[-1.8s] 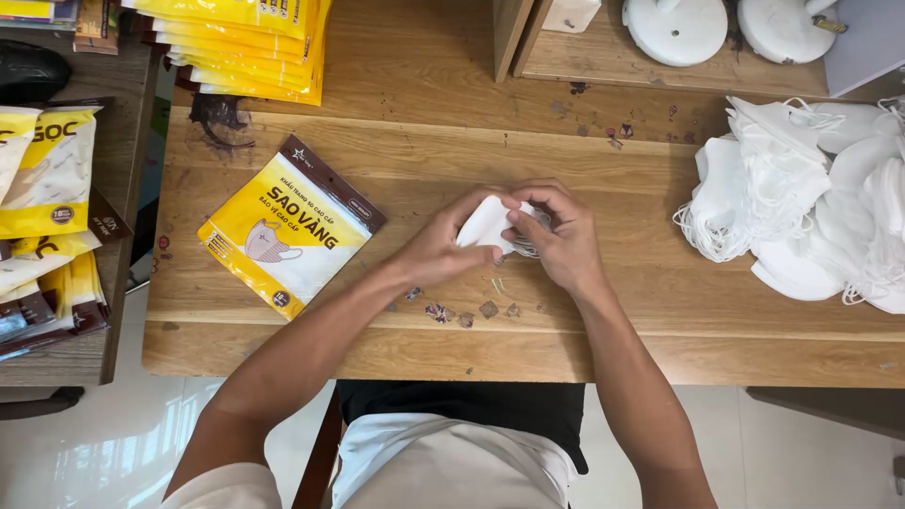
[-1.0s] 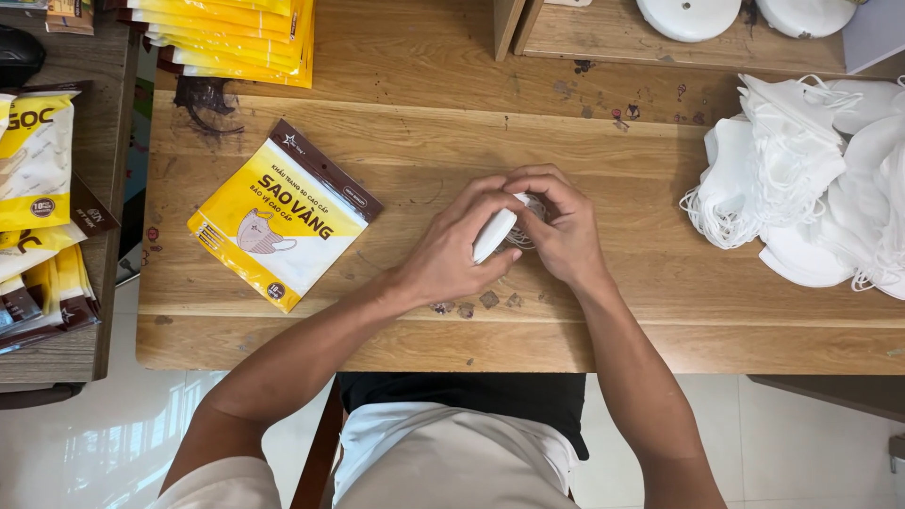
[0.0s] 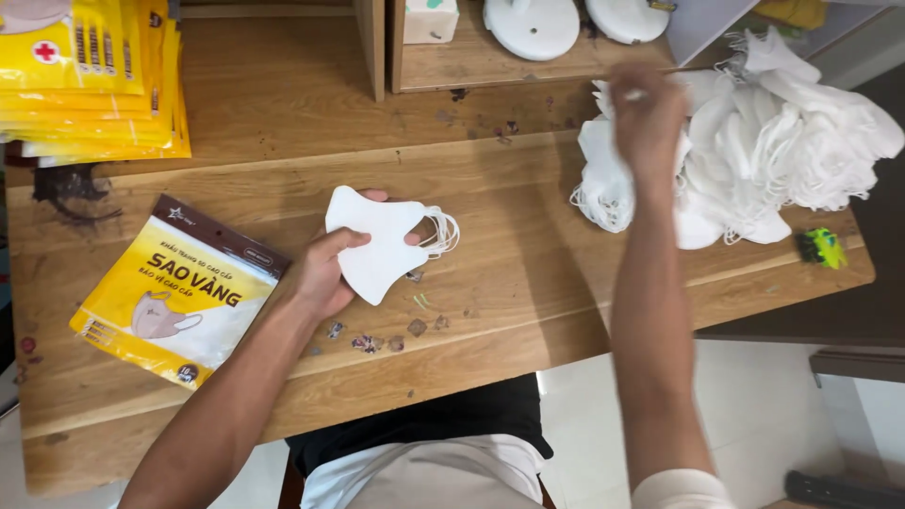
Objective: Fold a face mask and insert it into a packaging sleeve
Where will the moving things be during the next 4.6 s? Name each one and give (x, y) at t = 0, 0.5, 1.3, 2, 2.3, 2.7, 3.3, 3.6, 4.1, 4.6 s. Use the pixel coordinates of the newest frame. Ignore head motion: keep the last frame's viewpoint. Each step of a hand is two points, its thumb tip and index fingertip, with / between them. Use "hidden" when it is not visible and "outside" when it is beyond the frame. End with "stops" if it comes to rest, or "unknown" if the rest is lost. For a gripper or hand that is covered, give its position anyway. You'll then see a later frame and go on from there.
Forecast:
stack of white face masks: (379, 243) (381, 244) (385, 243) (369, 226) (370, 221) (365, 215) (371, 223) (367, 229) (367, 245) (363, 234)
single white face mask: hidden hidden (648, 103) (546, 101) (371, 223) (365, 215) (371, 223) hidden hidden hidden
left hand: (370, 243)/(383, 199) (378, 247)/(399, 199) (376, 235)/(393, 198) (337, 187)/(363, 166) (315, 187)/(355, 169) (298, 195)/(370, 173) (301, 193)/(379, 186) (364, 209)/(380, 192) (353, 219)/(382, 199) (336, 223)/(366, 187)
right hand: (617, 88)/(606, 72) (641, 104)/(652, 96) (645, 98)/(650, 95) (583, 115)/(589, 96) (395, 230)/(391, 229) (367, 263)/(350, 243) (355, 272)/(341, 256) (371, 259)/(362, 250) (427, 213)/(415, 192) (443, 191)/(433, 180)

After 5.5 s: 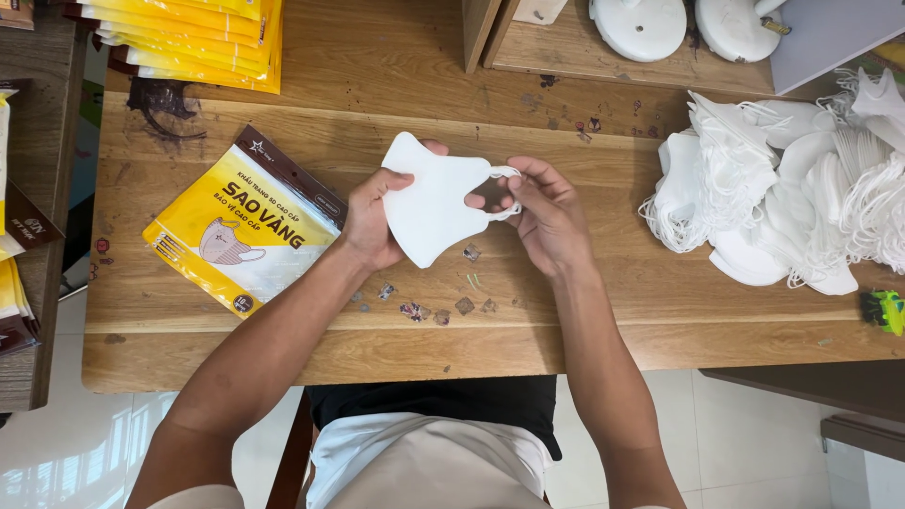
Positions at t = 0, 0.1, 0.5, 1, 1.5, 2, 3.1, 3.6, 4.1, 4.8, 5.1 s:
stack of white face masks: (431, 199) (432, 199) (438, 202) (447, 211) (444, 212) (437, 195) (440, 175) (450, 198) (456, 211) (457, 194) (452, 222)
single white face mask: hidden hidden hidden hidden (762, 113) (676, 79) (440, 175) hidden hidden hidden hidden
left hand: (418, 176)/(453, 147) (417, 184)/(448, 152) (436, 198)/(458, 157) (455, 199)/(475, 175) (449, 190)/(470, 175) (415, 144)/(451, 149) (373, 141)/(442, 135) (452, 218)/(459, 159) (456, 225)/(475, 167) (444, 232)/(470, 168) (468, 245)/(487, 197)
right hand: (512, 181)/(511, 161) (516, 178)/(517, 157) (697, 114)/(706, 96) (737, 139)/(743, 135) (773, 130)/(771, 126) (725, 116)/(718, 116) (437, 236)/(418, 213) (502, 177)/(517, 137) (481, 224)/(480, 161) (510, 211)/(511, 155) (477, 210)/(478, 174)

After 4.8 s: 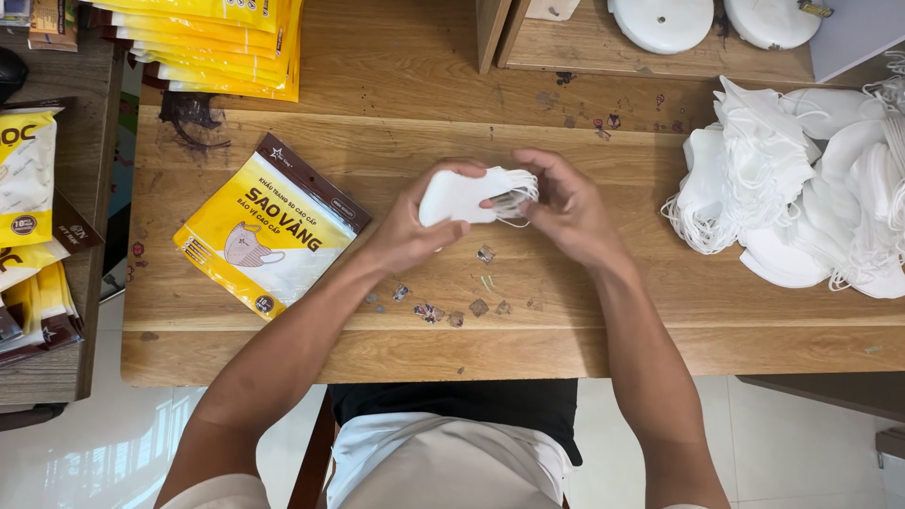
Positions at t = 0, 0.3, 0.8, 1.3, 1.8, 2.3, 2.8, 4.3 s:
stack of white face masks: (467, 197) (461, 225) (471, 229) (472, 233) (472, 235) (470, 234) (467, 206) (445, 199)
left hand: (454, 234)/(478, 171) (478, 248)/(495, 199) (488, 246)/(493, 196) (486, 250)/(494, 198) (487, 250)/(495, 200) (485, 247)/(497, 201) (468, 215)/(480, 176) (438, 203)/(454, 162)
right hand: (521, 212)/(521, 156) (487, 212)/(486, 176) (471, 247)/(485, 210) (475, 243)/(487, 209) (476, 244)/(487, 212) (467, 245)/(479, 212) (494, 221)/(506, 182) (683, 110)/(680, 101)

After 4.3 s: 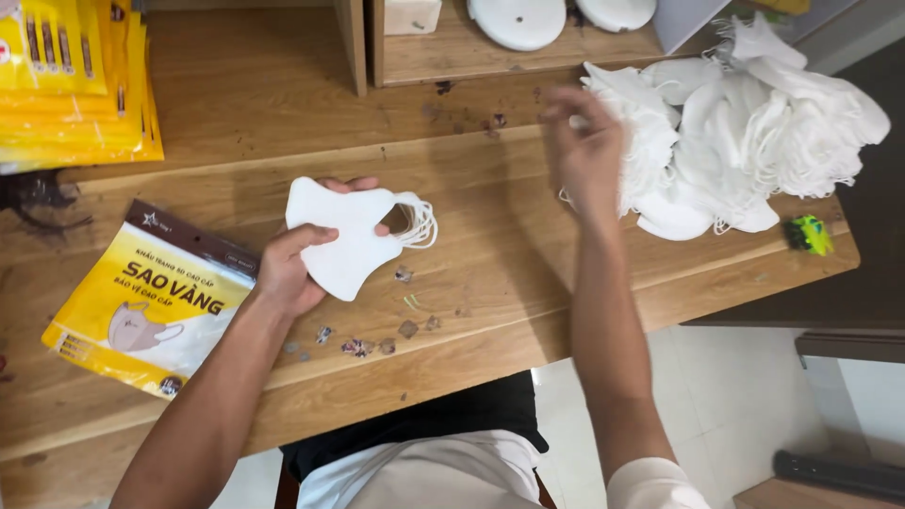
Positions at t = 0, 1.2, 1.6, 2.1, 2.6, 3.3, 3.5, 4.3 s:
stack of white face masks: (344, 235) (346, 225) (350, 215) (350, 219) (347, 219) (359, 238) (363, 242) (362, 252)
single white face mask: hidden (500, 98) (354, 211) (350, 219) hidden hidden hidden hidden
left hand: (337, 240)/(344, 196) (322, 192)/(346, 178) (295, 188)/(344, 168) (268, 204)/(348, 185) (352, 211)/(344, 188) (370, 265)/(370, 215) (371, 266)/(377, 216) (348, 253)/(366, 200)
right hand: (552, 105)/(547, 97) (535, 128)/(531, 121) (358, 266)/(345, 250) (357, 272)/(335, 257) (338, 281)/(333, 269) (398, 239)/(401, 240) (403, 234)/(404, 235) (410, 234)/(391, 200)

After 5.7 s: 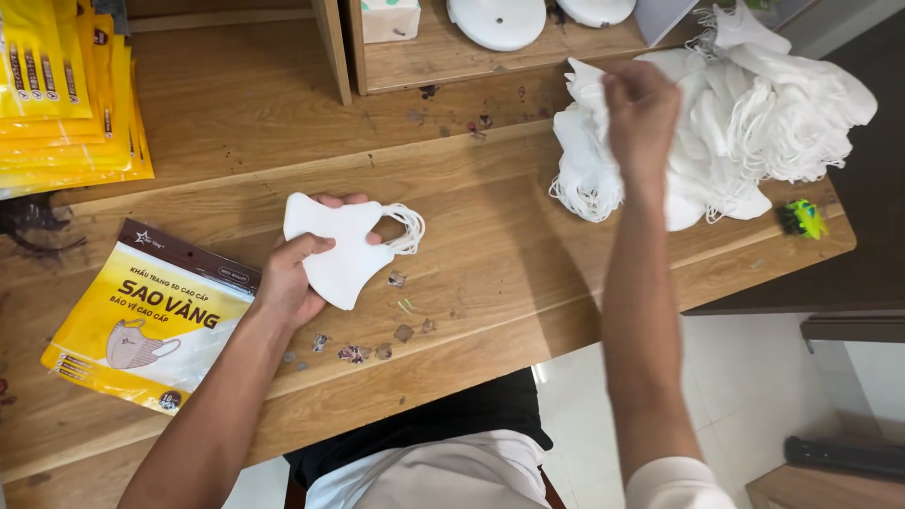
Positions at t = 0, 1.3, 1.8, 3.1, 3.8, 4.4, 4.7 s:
stack of white face masks: (339, 246) (351, 251) (327, 245) (333, 234) (355, 251) (353, 229) (352, 235)
single white face mask: hidden (562, 103) (356, 227) (333, 234) hidden hidden hidden
left hand: (335, 249)/(336, 210) (346, 236)/(361, 209) (251, 198)/(346, 188) (330, 247)/(324, 183) (340, 270)/(362, 190) (322, 244)/(329, 210) (319, 250)/(322, 209)
right hand: (612, 79)/(603, 74) (570, 135)/(584, 113) (388, 230)/(405, 190) (386, 219)/(397, 180) (380, 242)/(385, 238) (384, 238)/(388, 210) (380, 245)/(381, 237)

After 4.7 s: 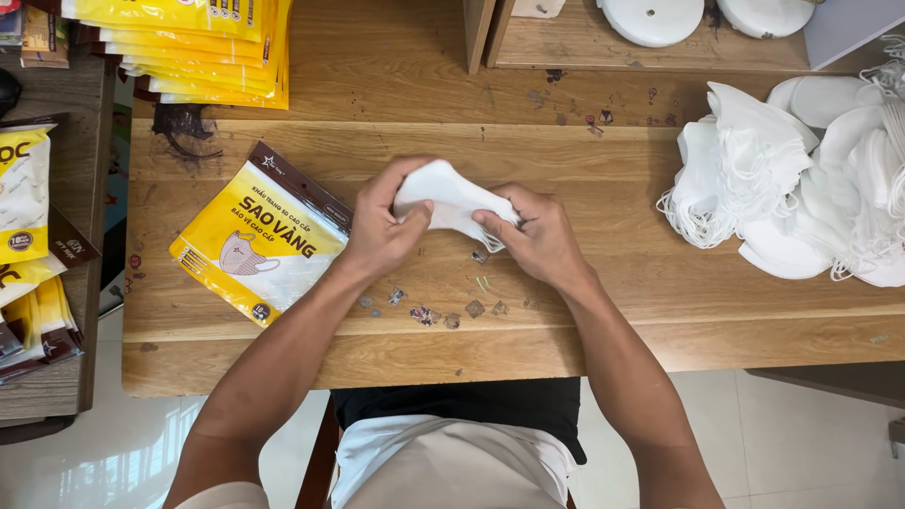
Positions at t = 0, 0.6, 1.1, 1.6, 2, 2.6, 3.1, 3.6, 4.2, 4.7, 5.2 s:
stack of white face masks: (452, 199) (460, 189) (465, 187) (443, 174) (435, 169) (441, 179) (455, 189) (487, 173) (557, 139) (531, 156) (519, 167)
yellow Sao Vang packaging sleeve: (263, 235) (263, 235) (263, 235) (263, 235) (263, 235) (263, 235) (263, 235) (277, 256) (371, 140) (407, 184) (402, 178)
left hand: (419, 206)/(434, 167) (469, 205)/(454, 190) (462, 199)/(449, 194) (456, 184)/(435, 180) (445, 181)/(428, 179) (454, 189)/(437, 173) (471, 200)/(457, 184) (266, 206)/(334, 165) (390, 200)/(396, 204) (422, 230)/(421, 229) (426, 234)/(419, 226)
right hand: (476, 215)/(479, 208) (481, 203)/(482, 202) (513, 216)/(506, 189) (524, 175)/(533, 132) (472, 211)/(474, 208) (458, 208)/(462, 175) (471, 184)/(473, 162) (500, 171)/(512, 162) (578, 136)/(585, 132) (549, 144)/(561, 142) (536, 157)/(547, 153)

